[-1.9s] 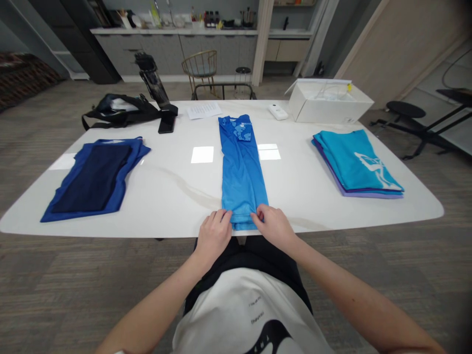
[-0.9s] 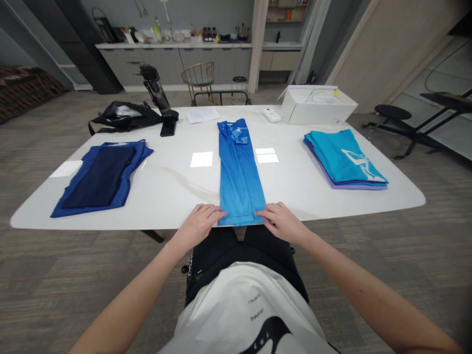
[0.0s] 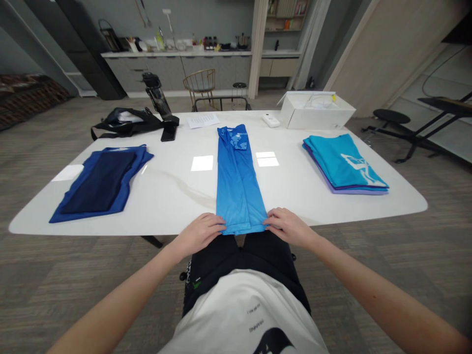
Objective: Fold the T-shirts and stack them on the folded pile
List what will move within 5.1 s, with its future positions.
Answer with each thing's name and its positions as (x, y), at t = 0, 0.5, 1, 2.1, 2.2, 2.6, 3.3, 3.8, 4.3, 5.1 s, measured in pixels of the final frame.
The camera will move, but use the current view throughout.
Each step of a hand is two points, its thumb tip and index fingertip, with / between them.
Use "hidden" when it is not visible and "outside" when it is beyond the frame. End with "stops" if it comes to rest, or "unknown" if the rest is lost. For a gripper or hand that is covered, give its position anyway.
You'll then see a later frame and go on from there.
light blue gradient T-shirt: (239, 177) (237, 159) (236, 156) (236, 151) (236, 149) (235, 149) (233, 140) stops
left hand: (218, 232)/(227, 231) (224, 173)/(228, 172) (226, 143)/(220, 140) (223, 132)/(218, 127) (222, 128)/(221, 124) (221, 132)/(219, 124) (223, 157)/(220, 151) (223, 158)/(223, 158) (222, 156)/(221, 156) (220, 160)/(220, 158)
right hand: (268, 227)/(263, 226) (263, 177)/(260, 179) (245, 145)/(249, 148) (246, 131)/(243, 128) (246, 128)/(242, 127) (243, 129)/(243, 126) (248, 157)/(251, 157) (248, 159)/(249, 157) (247, 153)/(251, 158) (250, 159)/(253, 163)

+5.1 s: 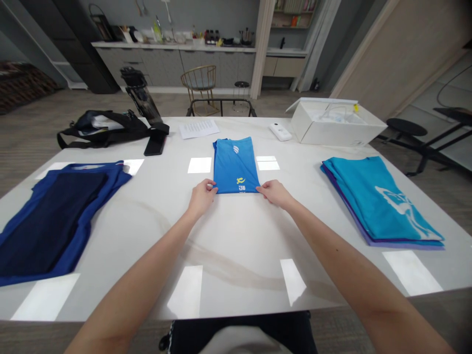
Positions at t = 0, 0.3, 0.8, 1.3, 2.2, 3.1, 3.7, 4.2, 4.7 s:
light blue gradient T-shirt: (235, 166) (235, 167) (234, 168) (234, 167) (235, 171) (235, 169) (235, 170) (235, 171) (238, 208)
left hand: (217, 189)/(217, 186) (216, 187)/(216, 185) (218, 186)/(222, 179) (231, 172)/(231, 164) (229, 146)/(225, 139) (236, 164)/(231, 155) (235, 191)/(236, 179) (211, 198)/(215, 199) (212, 254)/(215, 256)
right hand: (256, 188)/(261, 194) (256, 186)/(260, 193) (253, 186)/(254, 181) (242, 179)/(244, 168) (236, 146)/(239, 139) (239, 158)/(240, 151) (243, 187)/(243, 174) (259, 197)/(256, 195) (274, 247)/(270, 248)

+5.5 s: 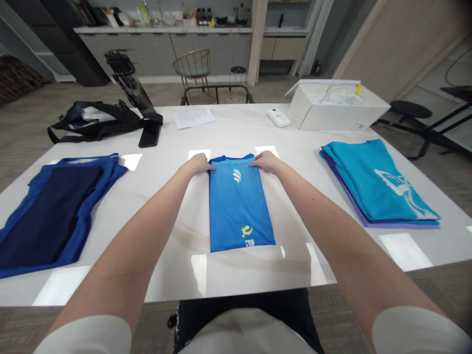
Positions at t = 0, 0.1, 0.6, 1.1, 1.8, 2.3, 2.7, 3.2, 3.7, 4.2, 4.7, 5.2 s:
light blue gradient T-shirt: (239, 203) (240, 202) (239, 199) (297, 198) (430, 193) (377, 180) (373, 187) (382, 181) stops
navy T-shirt with patterned shoulders: (50, 210) (50, 210) (50, 210) (50, 210) (50, 210) (50, 210) (50, 210) (50, 210) (50, 210) (50, 210) (63, 207) (69, 194)
left hand: (216, 169)/(209, 165) (216, 169)/(211, 168) (218, 162)/(216, 160) (320, 157)/(311, 157) (436, 150)/(423, 151) (365, 138)/(358, 140) (378, 164)/(382, 152) (398, 213)/(395, 205) (332, 230)/(332, 229) (168, 202)/(174, 200) (64, 222)/(66, 221) (76, 205)/(83, 205)
right hand: (249, 166)/(254, 162) (248, 166)/(253, 163) (257, 163)/(260, 164) (376, 173)/(373, 174) outside (414, 134)/(410, 135) (387, 156)/(387, 147) (426, 211)/(414, 204) (364, 228)/(353, 228) (196, 197)/(195, 199) (87, 202)/(86, 202) (97, 189)/(83, 191)

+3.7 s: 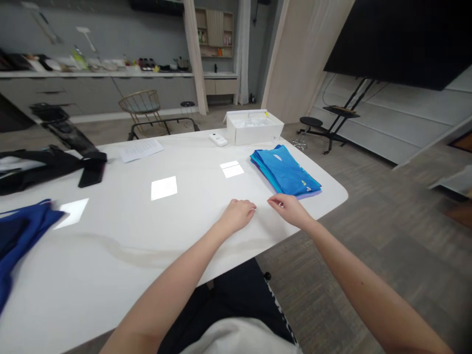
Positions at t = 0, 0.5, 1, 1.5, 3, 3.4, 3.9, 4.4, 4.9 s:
navy T-shirt with patterned shoulders: (9, 234) (9, 234) outside outside (152, 209) (140, 195) (132, 212) (162, 217) (162, 217)
left hand: (253, 210)/(256, 209) (114, 229)/(123, 226) outside outside/(3, 257) (168, 218)/(166, 216) (169, 202)/(174, 201) (156, 214)/(149, 221) (162, 211)/(173, 205) (172, 199)/(174, 200)
right hand: (270, 202)/(267, 204) (145, 216)/(145, 219) (5, 259)/(3, 260) (22, 237)/(1, 245) (202, 200)/(206, 200) (205, 183)/(212, 183) (182, 228)/(185, 228) (198, 218)/(196, 217) (183, 213)/(190, 210)

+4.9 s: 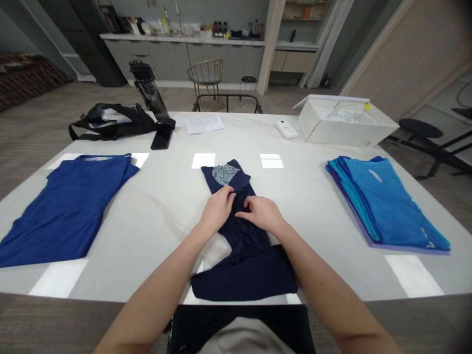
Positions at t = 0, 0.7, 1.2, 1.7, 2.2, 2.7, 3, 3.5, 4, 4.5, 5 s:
navy T-shirt with patterned shoulders: (242, 234) (230, 228) (237, 224) (236, 226) (239, 223) (237, 224) (237, 221) (237, 208) (237, 198) (236, 193) (237, 200)
left hand: (232, 194)/(234, 194) (184, 197)/(177, 198) (211, 199)/(209, 189) (216, 199)/(214, 187) (214, 198)/(214, 186) (217, 185)/(210, 177) (218, 173)/(212, 165) (219, 153)/(216, 146) (223, 150)/(221, 145) (240, 199)/(242, 195) (234, 249)/(235, 244)
right hand: (238, 212)/(246, 209) (231, 207)/(233, 204) (288, 193)/(289, 198) (251, 197)/(251, 193) (296, 183)/(297, 185) (256, 182)/(257, 176) (253, 170)/(254, 163) (253, 151)/(254, 146) (252, 148)/(252, 144) (249, 199)/(253, 199) (269, 236)/(265, 216)

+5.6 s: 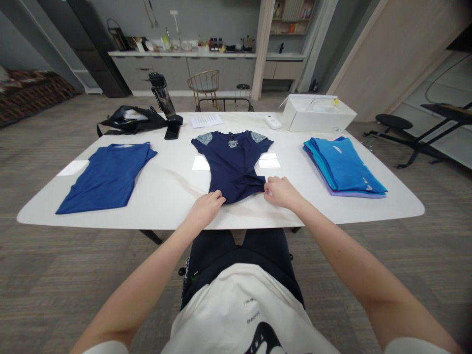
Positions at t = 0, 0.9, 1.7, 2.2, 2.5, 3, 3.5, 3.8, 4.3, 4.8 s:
navy T-shirt with patterned shoulders: (233, 166) (235, 171) (238, 184) (238, 189) (240, 190) (239, 184) (237, 181) (237, 181) (238, 174) (237, 172)
left hand: (218, 203)/(224, 203) (202, 206)/(212, 206) (222, 197)/(225, 192) (224, 158)/(225, 157) (219, 148)/(211, 144) (221, 138)/(215, 135) (221, 131)/(216, 127) (216, 135)/(210, 131) (232, 157)/(229, 150) (235, 173)/(233, 163)
right hand: (265, 192)/(265, 193) (281, 185)/(284, 189) (268, 191)/(271, 190) (253, 154)/(251, 152) (262, 146)/(263, 144) (247, 136)/(248, 133) (245, 130)/(247, 128) (256, 134)/(260, 132) (253, 152)/(257, 146) (248, 173)/(249, 164)

